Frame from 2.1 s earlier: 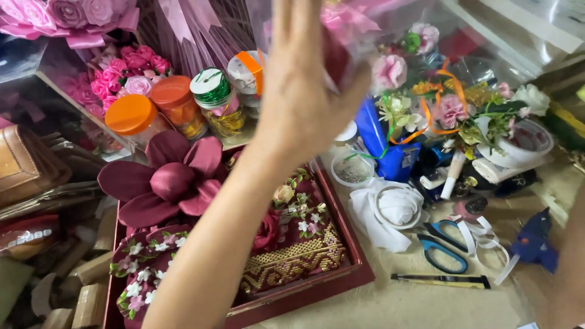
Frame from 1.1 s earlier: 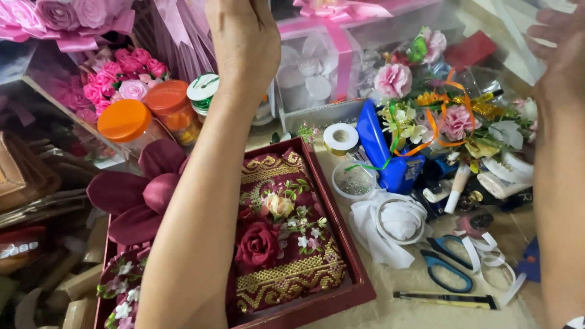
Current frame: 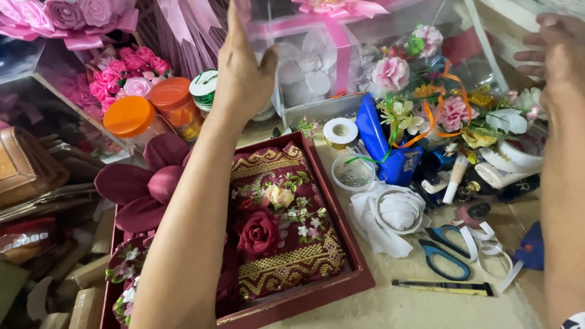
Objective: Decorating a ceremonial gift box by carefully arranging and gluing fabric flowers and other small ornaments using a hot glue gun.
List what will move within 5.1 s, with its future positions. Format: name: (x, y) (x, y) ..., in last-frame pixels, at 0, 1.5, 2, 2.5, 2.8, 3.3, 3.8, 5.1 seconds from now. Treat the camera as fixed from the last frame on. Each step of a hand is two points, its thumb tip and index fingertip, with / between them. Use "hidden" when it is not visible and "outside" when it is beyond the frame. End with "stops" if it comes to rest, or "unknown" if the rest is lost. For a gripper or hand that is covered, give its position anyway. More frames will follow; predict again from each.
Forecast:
clear plastic box cover: (384, 59) (398, 69) (396, 81) (407, 77) (397, 72) (392, 71) (358, 59) (318, 78)
left hand: (274, 51)/outside (331, 83)/(274, 8) (337, 89)/(299, 32) (295, 23)/(273, 36) (251, 12)/(239, 38) (252, 65)/(245, 24) (200, 27)/outside (222, 71)/(178, 52)

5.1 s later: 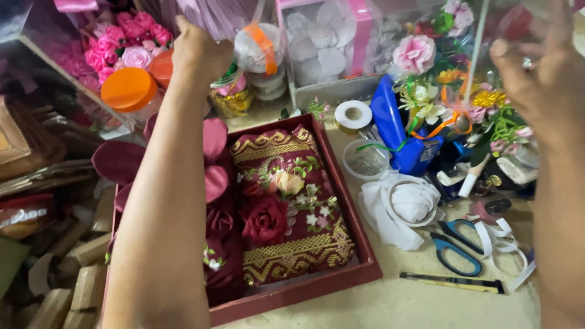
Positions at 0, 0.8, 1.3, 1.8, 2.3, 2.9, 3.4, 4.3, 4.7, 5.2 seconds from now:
clear plastic box cover: (334, 55) (283, 74) stops
red rose sprig with cream bud and greenery: (273, 207) (277, 201) (295, 158) (285, 194) (273, 191) (269, 194) (275, 194) (280, 191) (288, 195) (281, 199)
left hand: (227, 43)/(178, 19) (287, 243)/(259, 194) (282, 256)/(259, 211) (308, 302)/(293, 243) outside/(308, 285) (304, 268)/(287, 209) (299, 270)/(286, 217) (247, 234)/(242, 211) (296, 271)/(293, 256) (297, 257)/(285, 216)
right hand: (496, 41)/outside (290, 193)/(293, 168) (314, 161)/(325, 159) (302, 197)/(316, 185) (282, 214)/(277, 177) (290, 195)/(279, 163) (301, 196)/(297, 175) (316, 192)/(298, 192) (312, 163)/(295, 177) (282, 177)/(272, 150)

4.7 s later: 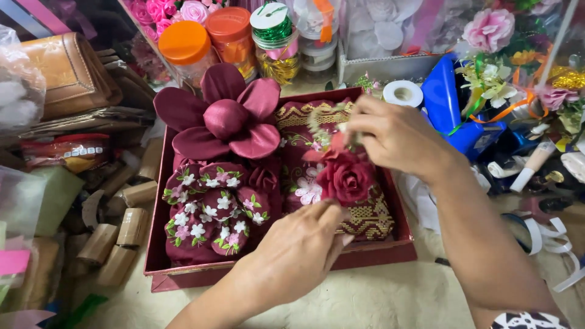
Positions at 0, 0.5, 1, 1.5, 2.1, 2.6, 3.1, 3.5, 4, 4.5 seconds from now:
red rose sprig with cream bud and greenery: (343, 160) (333, 165) (332, 168) (332, 164) (331, 162) (333, 157) (331, 159) (334, 162) (336, 155) (332, 148)
left hand: (347, 233)/(344, 220) (342, 224)/(334, 182) (345, 239)/(334, 189) (348, 227)/(345, 181) (349, 226)/(340, 188) (349, 247)/(337, 199) (344, 198)/(323, 150) (346, 204)/(319, 155) (348, 196)/(343, 145) (313, 187)/(339, 146)
right hand: (370, 131)/(350, 143) (334, 143)/(326, 116) (339, 133)/(327, 121) (352, 139)/(343, 128) (333, 144)/(326, 137) (343, 125)/(335, 106) (340, 148)/(337, 151) (342, 157)/(347, 162) (378, 130)/(368, 118) (471, 125)/(457, 107)

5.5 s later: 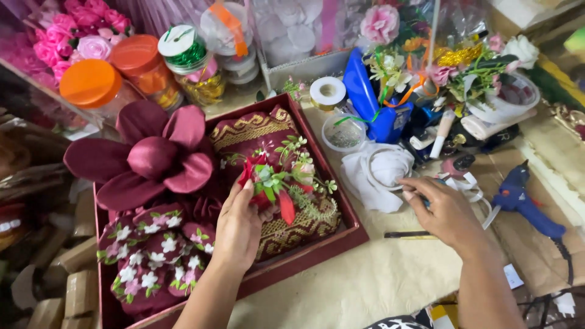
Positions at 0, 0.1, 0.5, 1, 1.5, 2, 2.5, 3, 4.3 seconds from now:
white double-sided tape roll: (512, 93) (512, 93) (512, 93) (512, 93) (515, 92) (523, 86) (486, 162) (397, 215) (390, 218)
left hand: (253, 185)/(257, 178) (252, 184)/(258, 180) (250, 188)/(244, 162) (257, 184)/(251, 165) (262, 186)/(256, 166) (264, 187)/(258, 166) (251, 185)/(240, 168) (257, 186)/(243, 163) (261, 186)/(245, 164)
right hand: (407, 195)/(398, 180) (407, 191)/(397, 176) (427, 182)/(418, 167) (519, 125)/(521, 108) (506, 117)/(518, 106) (526, 106)/(540, 101) (512, 188)/(512, 177) (414, 237)/(413, 230) (420, 113)/(411, 100)

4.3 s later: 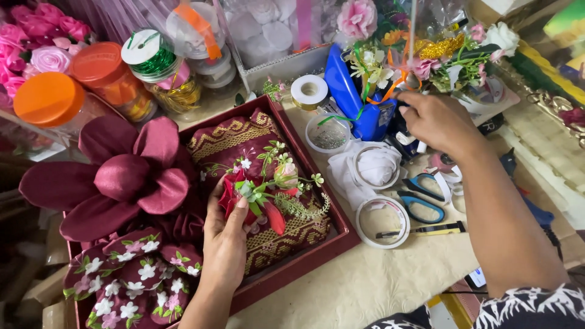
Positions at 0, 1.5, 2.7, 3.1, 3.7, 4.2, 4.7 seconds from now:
right hand: (405, 110)/(395, 96) (392, 101)/(399, 106) (382, 93)/(390, 97) (388, 97)/(394, 111) (395, 105)/(395, 110) (394, 104)/(392, 106) (399, 114)/(397, 118)

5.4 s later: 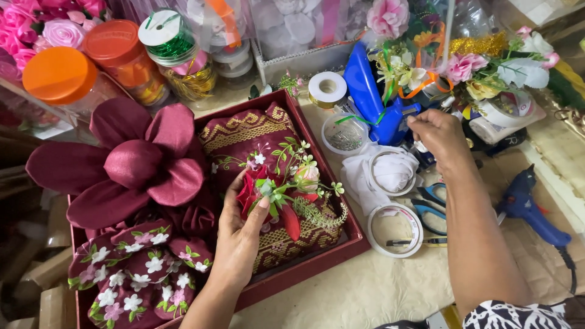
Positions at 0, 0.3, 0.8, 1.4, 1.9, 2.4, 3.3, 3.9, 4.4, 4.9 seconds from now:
red rose sprig with cream bud and greenery: (282, 190) (283, 190) (282, 190) (281, 189) (280, 187) (284, 213) (288, 213) (279, 212) (270, 213) (255, 211)
small strip of clear tape: (409, 121) (406, 122) (406, 124) (411, 135) (387, 224) (329, 233) (296, 212) hidden hidden hidden
left hand: (265, 199)/(248, 168) (265, 198)/(249, 168) (265, 199)/(249, 168) (264, 197)/(248, 167) (258, 199)/(244, 170) (270, 204)/(267, 190) (282, 215)/(273, 179) (275, 207)/(262, 194) (261, 217)/(247, 207) (235, 208)/(227, 200)
right hand: (410, 119)/(414, 133) (406, 119)/(407, 136) (408, 120)/(416, 138) (415, 130)/(419, 141) (406, 212)/(394, 221) (321, 212)/(325, 228) (301, 202)/(315, 217) (287, 213)/(309, 224) (285, 222)/(306, 222) (285, 223)/(305, 226)

